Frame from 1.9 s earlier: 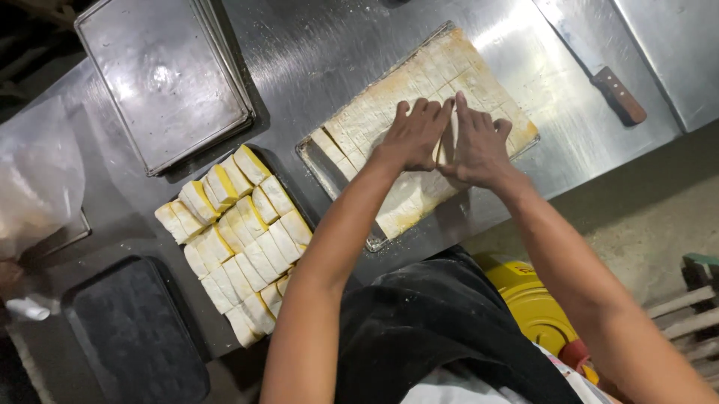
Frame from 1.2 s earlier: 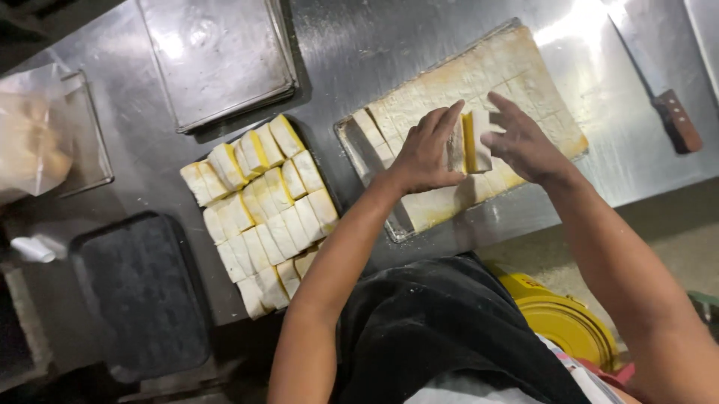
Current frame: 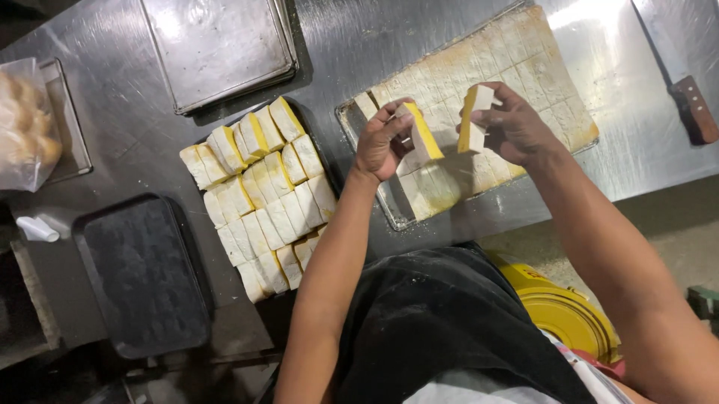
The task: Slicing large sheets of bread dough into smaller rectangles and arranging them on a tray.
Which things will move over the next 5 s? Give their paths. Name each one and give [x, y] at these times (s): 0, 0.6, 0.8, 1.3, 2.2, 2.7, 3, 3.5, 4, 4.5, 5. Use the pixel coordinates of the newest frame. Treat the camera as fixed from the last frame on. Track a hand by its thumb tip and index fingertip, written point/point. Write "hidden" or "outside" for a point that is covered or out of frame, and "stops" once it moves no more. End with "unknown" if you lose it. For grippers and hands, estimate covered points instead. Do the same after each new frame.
white and yellow bread slice: [421, 132] [247, 134] [248, 134] [230, 134] [253, 122] stops
white and yellow bread slice: [474, 119] [316, 122] [244, 130] [220, 130] [266, 117] stops
white and yellow bread slice: [366, 107] [366, 107] [366, 107] [366, 107] [369, 105] [380, 106] [376, 105] [358, 122] [351, 117] [348, 120] [352, 104]
left hand: [408, 119]/[408, 102] [256, 128]/[247, 112] [253, 126]/[245, 114] [243, 154]/[229, 108] [366, 103]/[351, 91] [378, 103]/[366, 99] [381, 104]/[374, 91] [367, 121]/[356, 109] [359, 123]/[351, 105] [357, 122]/[344, 110] [397, 139]/[387, 124]
right hand: [473, 117]/[476, 89] [339, 114]/[347, 94] [268, 122]/[278, 108] [259, 119]/[258, 104] [389, 86]/[377, 72] [394, 100]/[383, 83] [399, 96]/[380, 79] [392, 96]/[373, 82] [372, 117]/[367, 94] [384, 113]/[388, 86] [394, 95]/[406, 77]

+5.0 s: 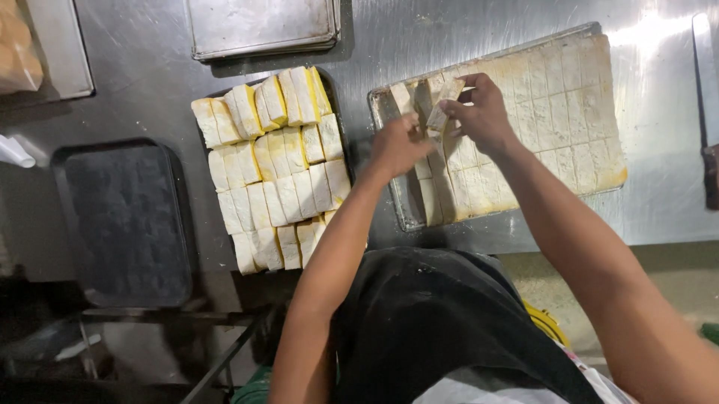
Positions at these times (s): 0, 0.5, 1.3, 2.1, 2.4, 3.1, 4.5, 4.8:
long knife with wooden handle: [709, 121] [709, 121] [709, 121] [709, 121] [709, 121] [709, 121] [520, 136] [538, 146]
white and yellow bread slice: [420, 160] [420, 160] [420, 160] [392, 155] [398, 157] [421, 154] stops
white and yellow bread slice: [431, 202] [431, 202] [424, 194] [398, 200] [407, 198] [403, 201] [437, 222] [437, 222]
long white and yellow bread strip: [443, 110] [432, 123] stops
left hand: [434, 146]/[426, 127] [423, 171]/[405, 169] [440, 207]/[408, 189] [403, 206]/[387, 200] [414, 209]/[394, 196] [414, 213]/[398, 207] [466, 189]/[483, 159] [482, 171]/[531, 151]
right hand: [444, 101]/[460, 84] [462, 97]/[480, 72] [443, 178]/[436, 168] [401, 162]/[395, 162] [405, 162]/[396, 162] [454, 135]/[441, 119] [593, 171]/[612, 163] [581, 165]/[609, 154]

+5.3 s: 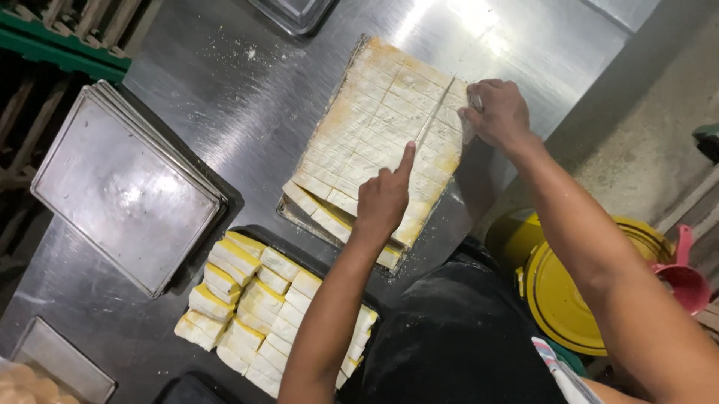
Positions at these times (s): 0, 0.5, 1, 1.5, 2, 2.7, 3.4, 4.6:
long knife with wooden handle: [427, 126] [426, 132] [430, 131] [416, 154] [400, 185] [392, 197] [393, 188] [374, 229]
left hand: [396, 182]/[411, 142] [398, 183]/[412, 145] [400, 186]/[412, 150] [387, 209]/[400, 171] [372, 242]/[386, 202] [363, 251]/[377, 213] [366, 240]/[379, 200] [351, 288]/[362, 244]
right hand: [462, 113]/[470, 92] [465, 111]/[475, 91] [471, 106]/[482, 86] [476, 105]/[485, 87] [476, 102]/[486, 88] [423, 215]/[423, 207] [418, 226]/[417, 184] [420, 225]/[418, 184]

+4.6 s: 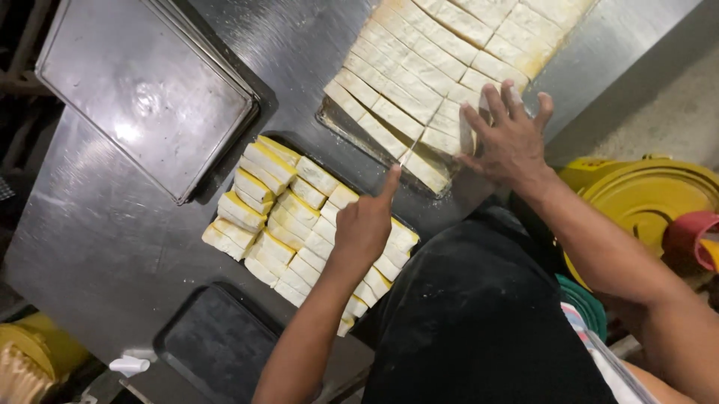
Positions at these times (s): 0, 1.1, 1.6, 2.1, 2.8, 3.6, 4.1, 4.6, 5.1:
long knife with wooden handle: [410, 150] [396, 163] [394, 161] [378, 165] [369, 182] [372, 190] [322, 162] [348, 124] [338, 139]
white and yellow bread slice: [382, 135] [382, 135] [382, 135] [382, 135] [382, 135] [382, 135] [382, 135] [382, 122] [387, 119]
white and yellow bread slice: [428, 173] [428, 173] [428, 173] [428, 173] [414, 153] [419, 150] [409, 169] hidden hidden
left hand: [376, 212]/[394, 166] [368, 215]/[382, 172] [366, 214]/[380, 174] [372, 204]/[373, 166] [330, 250]/[347, 210] [343, 249]/[354, 215] [358, 216]/[336, 185] [382, 157]/[361, 136] [364, 101]/[363, 96]
right hand: [458, 155]/[466, 106] [438, 135]/[430, 126] [439, 132]/[435, 123] [443, 127]/[444, 119] [424, 167]/[428, 138] [428, 154]/[435, 136] [413, 173]/[426, 150] [387, 140]/[398, 122] [413, 140]/[411, 118]

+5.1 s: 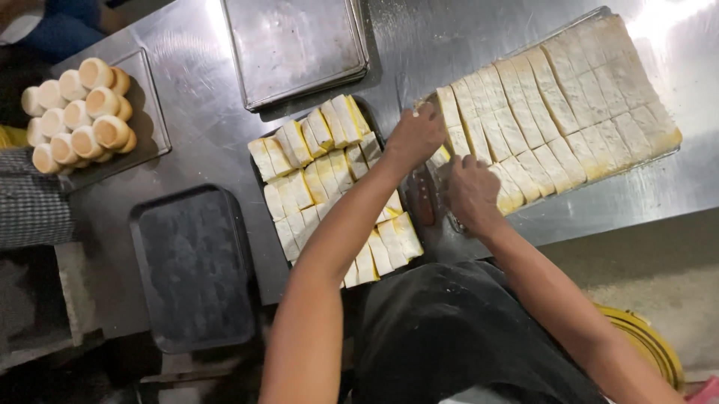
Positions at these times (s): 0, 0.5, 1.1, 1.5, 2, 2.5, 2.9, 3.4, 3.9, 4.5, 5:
white and yellow bread slice: [428, 114] [360, 152] [247, 206] [237, 209] [273, 209] [377, 221] [331, 213] [258, 191] stops
white and yellow bread slice: [443, 157] [391, 166] [266, 196] [260, 195] [300, 201] [413, 213] [412, 188] [277, 191] [269, 192] [267, 186] [267, 186]
white and yellow bread slice: hidden hidden [444, 220] [444, 220] [444, 220] [444, 220] [444, 220] [444, 220] [444, 220] [444, 220] [445, 197]
white and yellow bread slice: [502, 193] [502, 193] [502, 193] [502, 193] [502, 193] [502, 193] [502, 193] [502, 193] [502, 193] [502, 193] [482, 183]
left hand: [432, 134]/[432, 131] [361, 168]/[353, 156] [249, 215]/[241, 202] [236, 219]/[230, 210] [276, 207]/[282, 194] [392, 225]/[408, 205] [340, 206]/[334, 186] [261, 192]/[247, 181] [260, 202]/[261, 195] [327, 199]/[316, 178] [457, 237]/[457, 181]
right hand: [449, 186]/[459, 169] [394, 178]/[409, 164] [284, 188]/[280, 184] [281, 190]/[277, 188] [292, 213]/[299, 185] [427, 218]/[419, 206] [406, 190]/[405, 177] [273, 194]/[281, 163] [270, 190]/[276, 165] [479, 216]/[498, 210] [486, 211]/[496, 205]

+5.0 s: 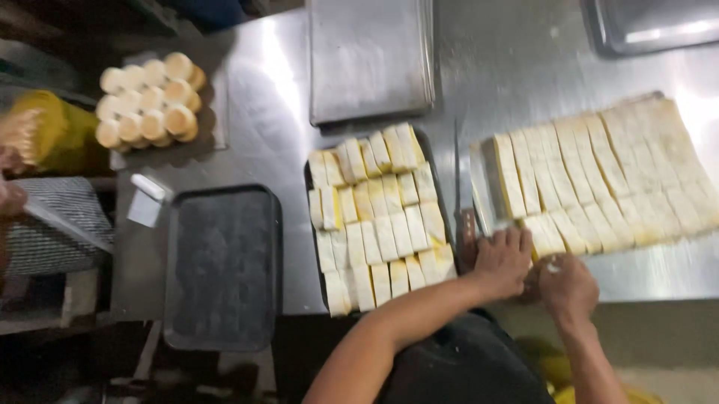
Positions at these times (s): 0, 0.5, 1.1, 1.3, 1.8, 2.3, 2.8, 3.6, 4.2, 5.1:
white and yellow bread slice: [511, 245] [514, 258] [343, 214] [338, 211] [346, 212] [359, 212] stops
white and yellow bread slice: [539, 237] [533, 232] [522, 248] [488, 234] [364, 206] [374, 208] stops
long white and yellow bread strip: [510, 175] [510, 175] [510, 175] [510, 175] [510, 175] [510, 175] [525, 178] [500, 183] [430, 219] [517, 213]
left hand: [519, 285]/[525, 232] [511, 280]/[515, 218] [362, 239]/[351, 190] [356, 236]/[346, 191] [349, 239]/[346, 192] [433, 247]/[425, 211] [546, 203]/[514, 196] [486, 217]/[479, 201] [406, 238]/[411, 217] [478, 204]/[473, 195]
right hand: [543, 264]/[553, 259] [543, 255]/[547, 255] [527, 268]/[545, 269] [488, 257]/[504, 256] [366, 226]/[382, 214] [513, 252]/[529, 240] [568, 269]/[582, 252] [511, 177]/[502, 171] [461, 209]/[453, 202] [529, 250]/[542, 230]

